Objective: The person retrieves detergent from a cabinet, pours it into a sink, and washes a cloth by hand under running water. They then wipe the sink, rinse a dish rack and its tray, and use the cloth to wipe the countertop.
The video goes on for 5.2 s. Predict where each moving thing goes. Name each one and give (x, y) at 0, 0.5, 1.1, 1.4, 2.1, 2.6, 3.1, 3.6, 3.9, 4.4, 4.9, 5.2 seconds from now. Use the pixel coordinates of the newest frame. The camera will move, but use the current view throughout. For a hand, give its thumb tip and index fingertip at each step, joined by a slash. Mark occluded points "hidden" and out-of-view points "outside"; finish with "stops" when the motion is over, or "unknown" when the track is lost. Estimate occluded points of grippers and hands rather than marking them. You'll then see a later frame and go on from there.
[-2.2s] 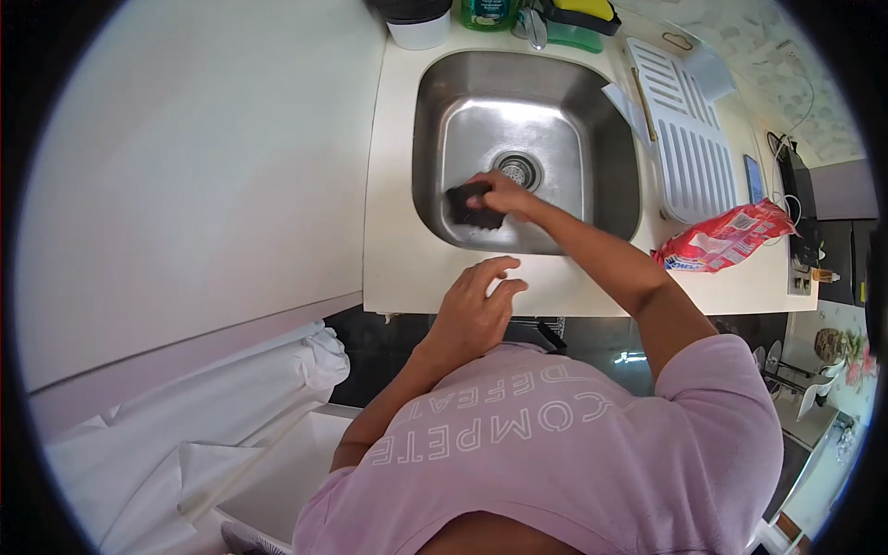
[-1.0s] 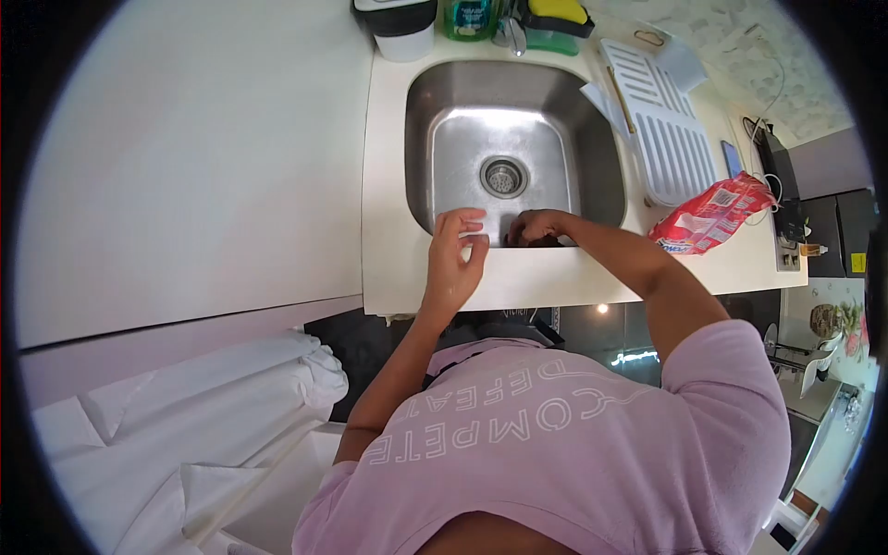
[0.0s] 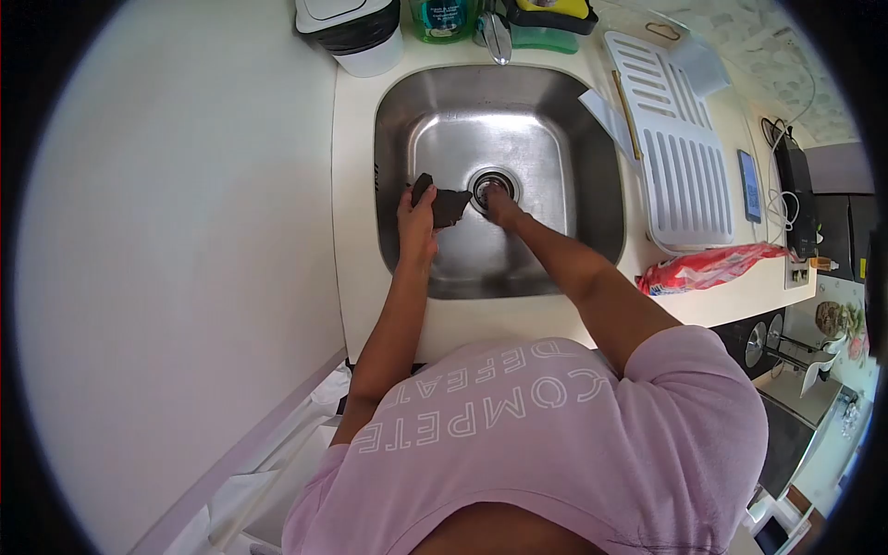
metal drain strainer: (490, 189) (489, 191) (487, 191) (487, 192) (487, 192) (491, 192) (491, 192) (491, 192) (491, 192) (491, 192) (492, 187) (487, 162)
right hand: (488, 207)/(485, 191) (493, 200)/(488, 183) (496, 199)/(491, 189) (495, 209)/(484, 180) (499, 206)/(497, 206) (515, 98)/(505, 120) (497, 42)/(494, 63) (494, 38)/(497, 55) (495, 37)/(495, 59) (492, 179)/(492, 179) (503, 180)/(507, 166) (499, 166)/(505, 159)

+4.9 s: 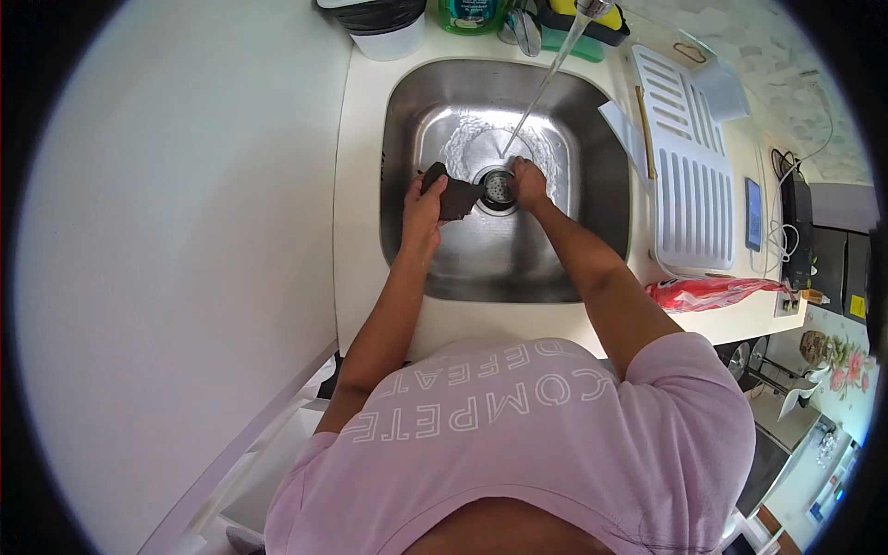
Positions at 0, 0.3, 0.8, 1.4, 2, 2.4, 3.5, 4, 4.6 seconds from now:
dark cloth: (454, 194) (454, 193) (455, 194) (455, 195) (455, 195) (454, 195) (456, 195) (454, 196) (528, 178)
metal drain strainer: (499, 187) (498, 162) (511, 150) (517, 168) (524, 165) (527, 163) (497, 191) stops
left hand: (444, 176)/(436, 172) (445, 175)/(437, 171) (445, 176)/(440, 172) (446, 176)/(439, 172) (448, 176)/(437, 170) (447, 175)/(439, 171) (446, 177)/(441, 172) (447, 178)/(438, 172) (503, 78)/(491, 82)
right hand: (509, 180)/(515, 167) (507, 166)/(514, 159) (517, 146)/(513, 138) (514, 170)/(522, 159) (531, 151)/(525, 158) (537, 151)/(530, 160) (521, 163)/(525, 166) (504, 128)/(502, 126) (527, 155)/(529, 157)

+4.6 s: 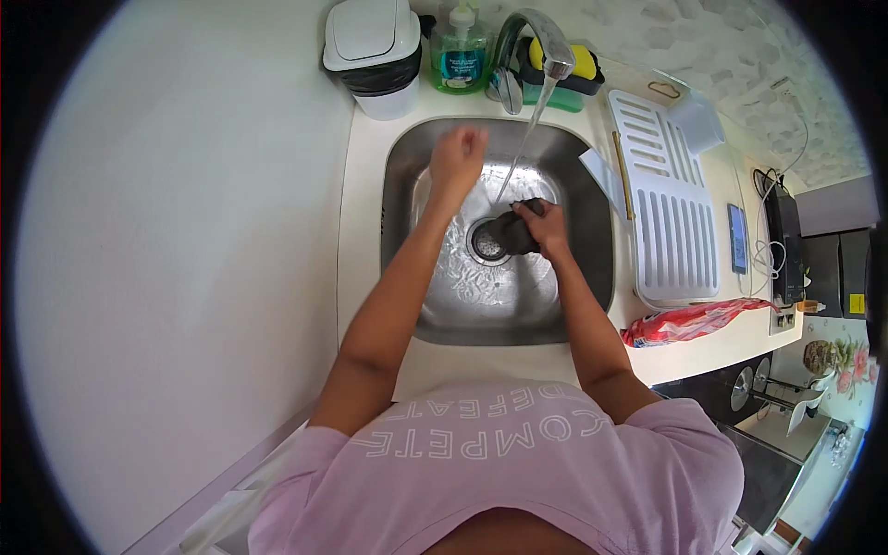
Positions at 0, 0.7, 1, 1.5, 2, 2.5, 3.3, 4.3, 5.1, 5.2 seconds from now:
dark cloth: (516, 229) (518, 138) (412, 169) (548, 236) (497, 242) (512, 241) (514, 242) (509, 226) (420, 252) (446, 224)
left hand: (489, 138)/(479, 141) (457, 184)/(446, 188) (440, 277)/(433, 277) (448, 288)/(438, 281) (470, 217)/(485, 215) (499, 205)/(517, 200) (551, 278)/(544, 274) (502, 270)/(506, 264) (429, 291)/(430, 285) (428, 291)/(429, 287)
right hand: (514, 207)/(517, 208) (492, 126)/(494, 122) (405, 202)/(401, 174) (525, 265)/(533, 238) (482, 233)/(507, 237) (514, 224)/(511, 231) (480, 220)/(478, 230) (510, 220)/(511, 215) (437, 267)/(432, 256) (462, 239)/(459, 229)

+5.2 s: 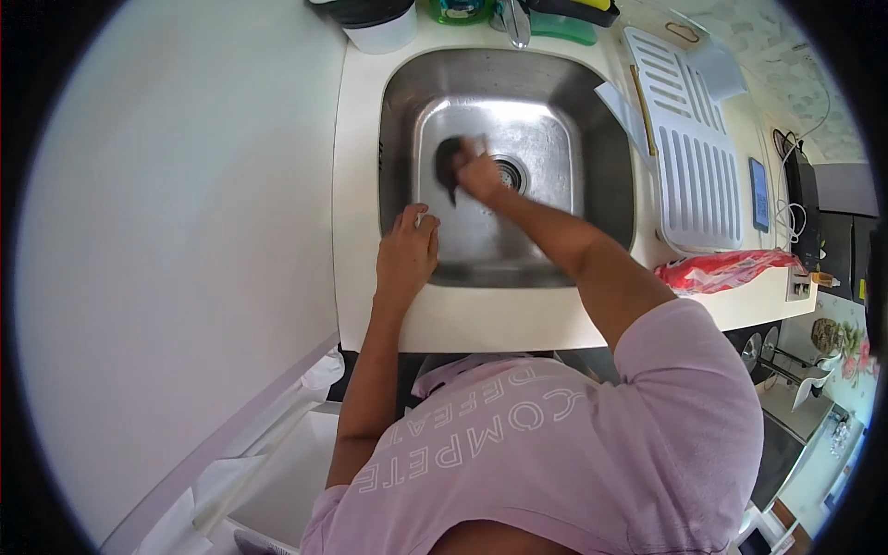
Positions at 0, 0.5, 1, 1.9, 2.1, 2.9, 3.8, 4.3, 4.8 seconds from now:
dark cloth: (451, 162) (483, 233) (547, 95) (548, 206) (481, 239) (504, 245) stops
red detergent bag: (720, 271) (720, 271) (720, 271) (720, 271) (720, 271) (739, 287) (796, 323) stops
white slotted dish rack: (688, 133) (688, 133) (688, 133) (688, 133) (688, 133) (688, 133) (688, 133) (685, 143) (695, 166)
clear plastic tray with gold handles: (692, 140) (692, 140) (692, 140) (692, 140) (692, 140) (692, 140) (692, 140) (690, 152) (697, 178)
left hand: (432, 228)/(432, 223) (433, 229)/(432, 226) (432, 228)/(430, 224) (432, 227)/(434, 221) (434, 235)/(436, 225) (725, 302)/(737, 298) (673, 172)/(663, 132) (663, 165)/(648, 158) (650, 184)/(647, 179)
right hand: (468, 177)/(465, 167) (466, 230)/(470, 221) (542, 90)/(556, 88) (529, 206)/(539, 182) (476, 247)/(463, 227) (773, 289)/(782, 277) (827, 334)/(829, 326) (764, 193)/(768, 192) (765, 255)/(769, 243)

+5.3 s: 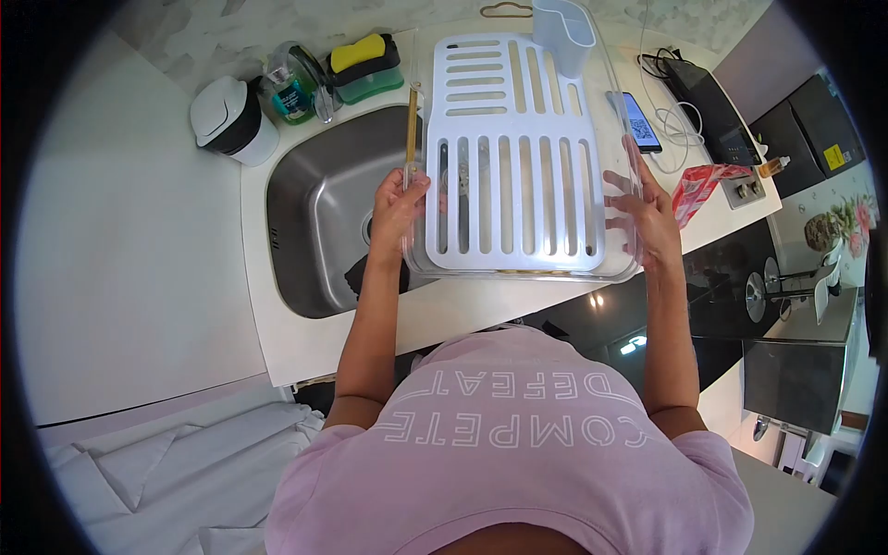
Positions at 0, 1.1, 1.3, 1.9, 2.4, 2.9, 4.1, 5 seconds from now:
white slotted dish rack: (512, 146) (493, 187) (495, 186) (447, 165) (367, 192) (361, 239) (496, 195) (491, 189)
clear plastic tray with gold handles: (523, 153) (500, 194) (503, 196) (537, 196) (565, 154) (591, 101) (486, 174) (284, 312)
left hand: (429, 180)/(423, 175) (450, 219)/(455, 168) (448, 208)/(450, 160) (382, 189)/(383, 145) (289, 233)/(286, 186) (303, 278)/(301, 243) (469, 217)/(463, 188) (225, 439)/(200, 375)
right hand: (621, 205)/(627, 143) (599, 267)/(610, 196) (600, 268)/(609, 197) (624, 275)/(635, 210) (674, 241)/(689, 175) (713, 185)/(722, 132) (672, 265)/(678, 158) (435, 248)/(403, 201)

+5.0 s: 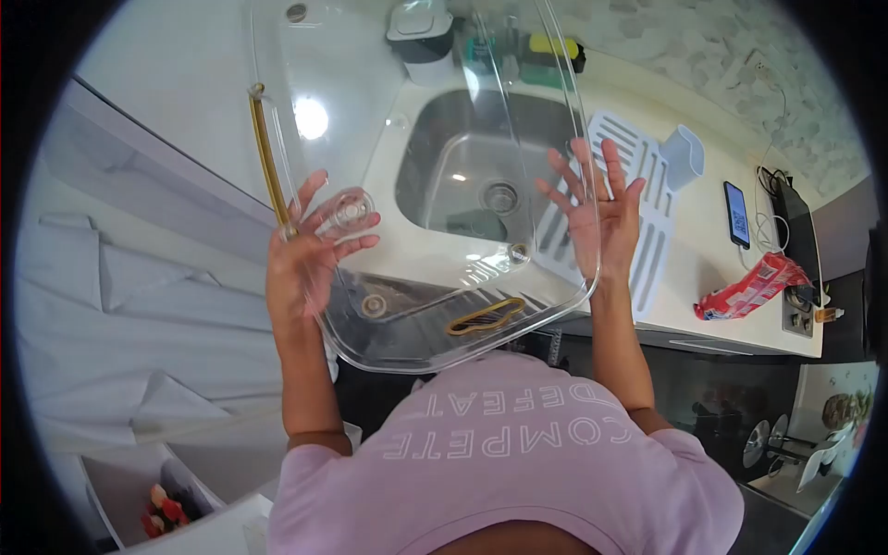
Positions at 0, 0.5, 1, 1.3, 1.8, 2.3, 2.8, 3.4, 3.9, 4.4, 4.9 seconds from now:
dark cloth: (479, 225) (479, 225) (475, 234) (484, 173) outside (464, 79) outside outside (498, 101) (495, 60) (420, 88)
clear plastic tray with gold handles: (423, 187) (346, 96) (380, 66) (384, 76) (409, 49) (409, 40) (432, 44) (405, 52) (395, 57) (486, 94) (475, 93)
left hand: (325, 233)/(329, 176) (287, 171)/(267, 119) (320, 154)/(293, 97) (326, 160)/(299, 106) (339, 160)/(315, 103) (350, 154)/(321, 102) (362, 157)/(333, 100) (339, 138)/(310, 84) (318, 119)/(299, 83) (367, 142)/(372, 94) (371, 158)/(368, 104)
right hand: (611, 184)/(598, 145) (457, 193)/(462, 180) (460, 216)/(466, 201) (475, 160)/(485, 159) outside (474, 109)/(456, 84) outside (426, 29)/(403, 2) (517, 142)/(503, 142) (540, 24)/(507, 4) (444, 42)/(409, 61)

